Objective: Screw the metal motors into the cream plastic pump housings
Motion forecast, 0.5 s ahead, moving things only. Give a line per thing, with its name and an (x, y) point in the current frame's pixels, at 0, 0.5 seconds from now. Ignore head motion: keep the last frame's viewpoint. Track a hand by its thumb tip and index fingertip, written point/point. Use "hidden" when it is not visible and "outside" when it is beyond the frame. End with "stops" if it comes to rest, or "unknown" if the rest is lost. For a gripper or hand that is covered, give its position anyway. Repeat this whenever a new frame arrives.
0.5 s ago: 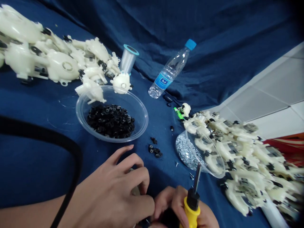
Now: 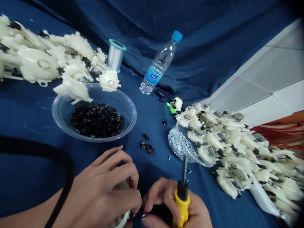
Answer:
left hand: (135, 205)/(131, 210) (126, 195)/(143, 188)

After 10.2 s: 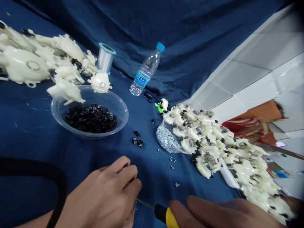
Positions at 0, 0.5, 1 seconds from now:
left hand: (127, 189)/(131, 201) (129, 192)/(134, 201) (128, 195)/(133, 202)

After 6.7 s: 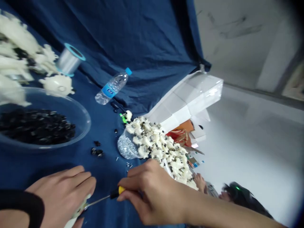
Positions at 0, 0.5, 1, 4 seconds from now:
yellow-handled screwdriver: (119, 191) (119, 201) (120, 191) (193, 205)
cream plastic pump housing with motor: hidden hidden (78, 209) (106, 215)
right hand: (123, 195)/(122, 204) (127, 201)/(116, 194) (120, 190)/(118, 202) (181, 190)/(177, 200)

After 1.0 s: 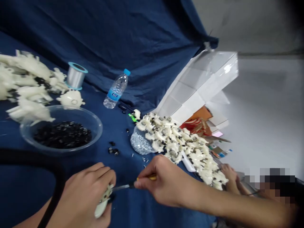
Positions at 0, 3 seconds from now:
yellow-handled screwdriver: (137, 184) (214, 193)
cream plastic pump housing with motor: (104, 200) (124, 202)
left hand: (99, 199)/(106, 197) (133, 194)/(150, 182)
right hand: (136, 183)/(137, 193) (197, 178)/(195, 188)

